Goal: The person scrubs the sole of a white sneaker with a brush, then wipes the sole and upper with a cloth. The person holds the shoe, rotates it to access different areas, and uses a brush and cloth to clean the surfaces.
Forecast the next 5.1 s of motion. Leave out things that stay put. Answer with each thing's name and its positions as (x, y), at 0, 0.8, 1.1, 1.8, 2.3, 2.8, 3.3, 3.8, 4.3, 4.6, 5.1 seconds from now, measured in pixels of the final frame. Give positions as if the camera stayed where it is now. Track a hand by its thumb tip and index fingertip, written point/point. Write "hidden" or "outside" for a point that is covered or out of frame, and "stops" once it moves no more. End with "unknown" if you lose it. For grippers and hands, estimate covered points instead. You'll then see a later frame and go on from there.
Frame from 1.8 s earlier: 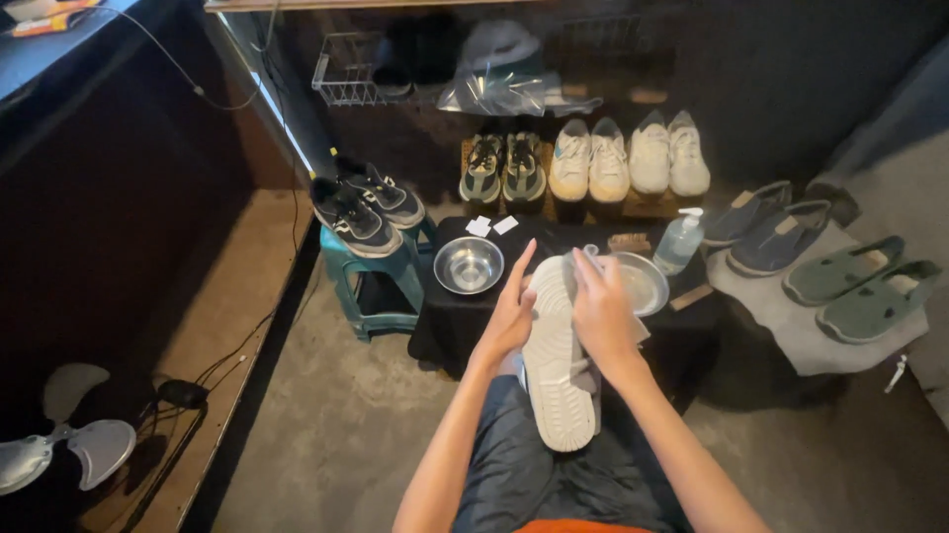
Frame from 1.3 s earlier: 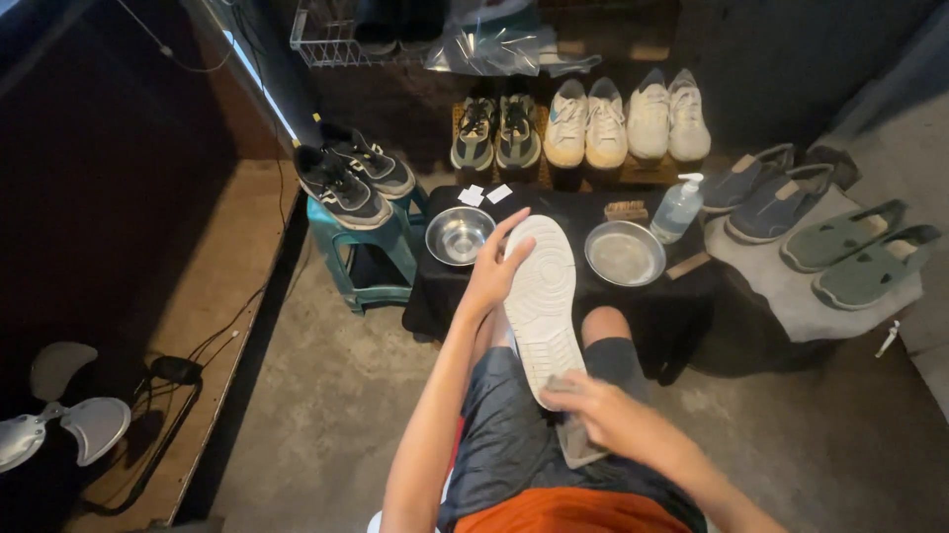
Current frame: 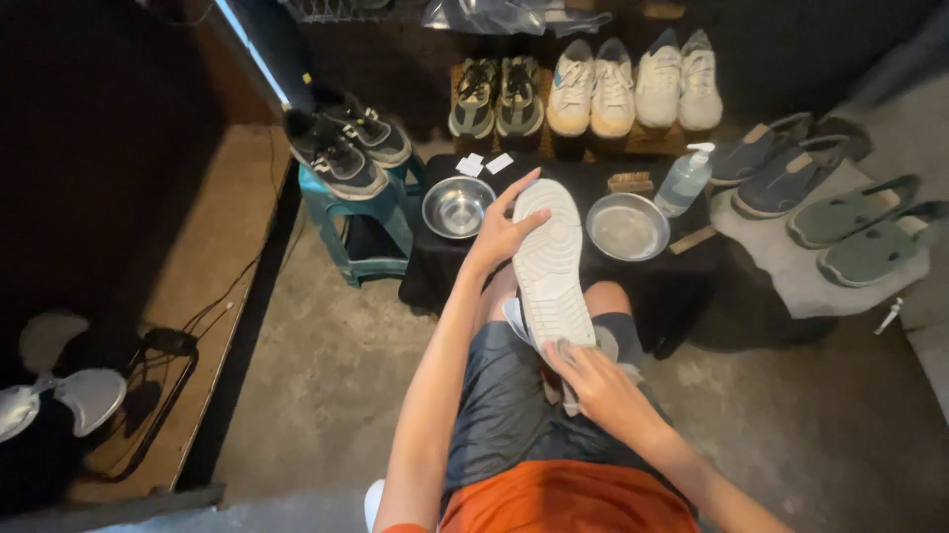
white and gray high-top sneaker: (550, 277) (550, 283) (558, 280) (555, 276) (551, 277) (561, 275) (556, 279) (555, 274) (561, 282) (578, 277) (524, 295)
gray cloth: (586, 378) (576, 350) (620, 409) (608, 407) (628, 390) (617, 413) (596, 348) (611, 411) (598, 431) stops
left hand: (548, 213)/(540, 172) (565, 219)/(553, 171) (567, 216)/(555, 170) (557, 210)/(548, 169) (550, 212)/(541, 172) (560, 208)/(552, 170) (569, 214)/(562, 172) (545, 200)/(531, 163) (577, 209)/(554, 165) (578, 222)/(538, 175) (564, 240)/(542, 193)
right hand: (590, 380)/(547, 343) (566, 336)/(565, 302) (610, 386)/(595, 362) (617, 420)/(598, 395) (592, 336)/(587, 295) (605, 414)/(592, 390) (540, 309)/(544, 275) (570, 447)/(570, 415) (560, 325)/(591, 285) (604, 303)/(605, 287) (540, 319)/(536, 298)

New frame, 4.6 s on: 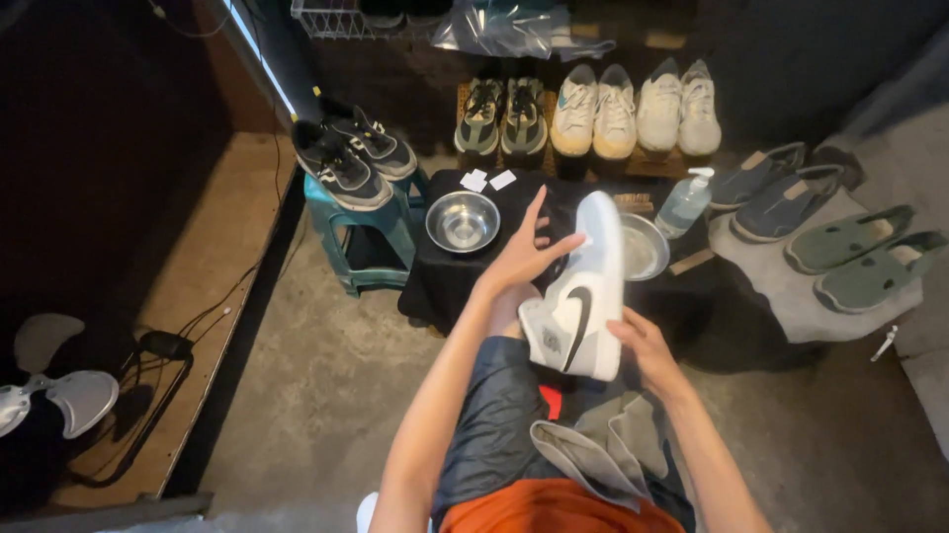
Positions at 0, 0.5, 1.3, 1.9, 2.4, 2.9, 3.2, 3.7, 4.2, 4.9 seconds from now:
white and gray high-top sneaker: (581, 293) (527, 310) (592, 261) (639, 234) (631, 260) (641, 271) (635, 271) (613, 268) (604, 262) (538, 301)
gray cloth: (601, 449) (601, 449) (606, 452) (543, 334) (523, 330) (525, 323) (518, 318) (568, 255) (617, 332) (547, 415)
left hand: (583, 239)/(544, 191) (569, 256)/(547, 208) (630, 469)/(629, 418) (541, 277)/(542, 273) (550, 306)/(510, 249) (530, 306)/(540, 258) (545, 295)/(520, 307) (586, 249)/(630, 197) (580, 353)/(620, 331) (561, 254)/(518, 197)
right hand: (605, 319)/(606, 304) (542, 334)/(538, 312) (600, 302)/(600, 283) (641, 267)/(637, 242) (638, 286)/(640, 266) (651, 298)/(650, 277) (647, 301)/(646, 280) (614, 307)/(622, 281) (626, 300)/(625, 291) (553, 336)/(561, 303)

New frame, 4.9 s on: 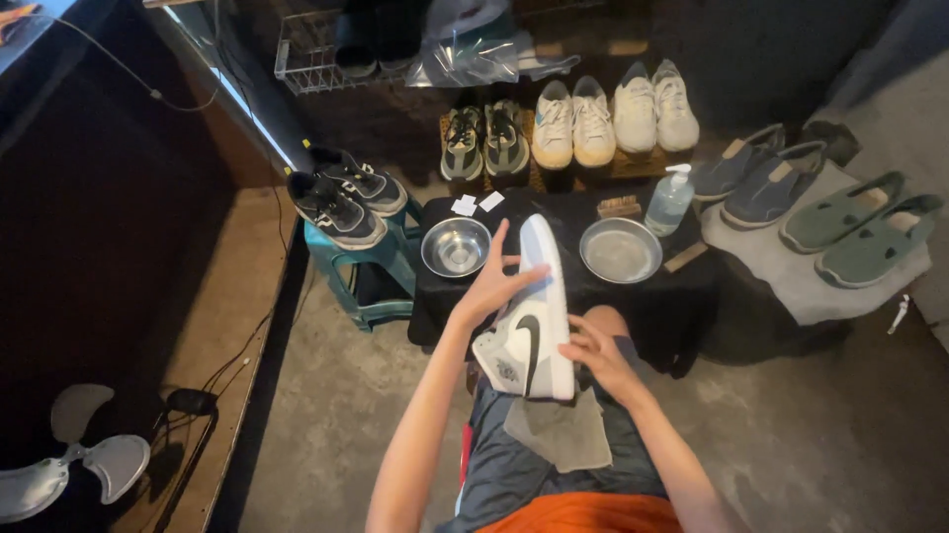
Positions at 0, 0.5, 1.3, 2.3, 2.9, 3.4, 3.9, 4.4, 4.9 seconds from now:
white and gray high-top sneaker: (535, 317) (518, 318) (509, 312) (539, 329) (538, 321) (555, 320) (559, 327) (521, 323) (515, 323)
gray cloth: (560, 429) (555, 429) (543, 300) (557, 277) (599, 245) (574, 264) (573, 256) (565, 344) (551, 314)
left hand: (548, 269)/(503, 219) (545, 259)/(505, 213) (552, 260)/(511, 198) (575, 324)/(527, 216) (586, 340)/(516, 218) (592, 348)/(529, 226) (592, 359)/(533, 247) (550, 332)/(482, 218) (539, 312)/(464, 222)
right hand: (555, 349)/(562, 316) (545, 437)/(561, 387) (538, 333)/(540, 299) (545, 259)/(548, 234) (617, 221)/(611, 204) (551, 231)/(562, 220) (558, 236)/(557, 234) (554, 318)/(550, 309) (544, 279)/(535, 280)

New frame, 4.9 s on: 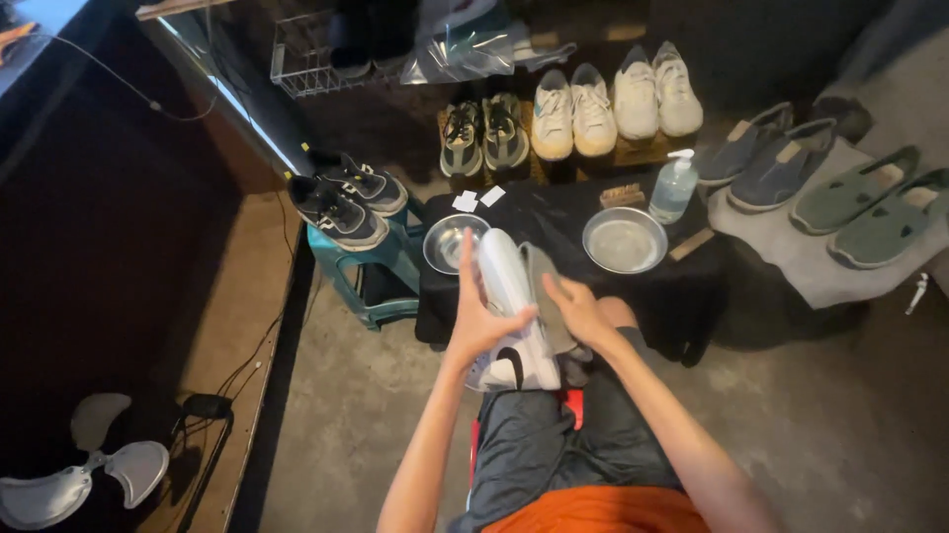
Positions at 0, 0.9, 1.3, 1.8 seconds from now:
white and gray high-top sneaker: (513, 323) (508, 281) (513, 316) (523, 314)
gray cloth: (552, 311) (580, 350) (578, 476) (589, 478)
left hand: (536, 311)/(457, 223) (544, 259)/(456, 192) (535, 268)/(478, 209) (547, 270)/(503, 214)
right hand: (543, 276)/(535, 277) (584, 308)/(597, 315) (574, 478)/(573, 449) (605, 490)/(596, 449)

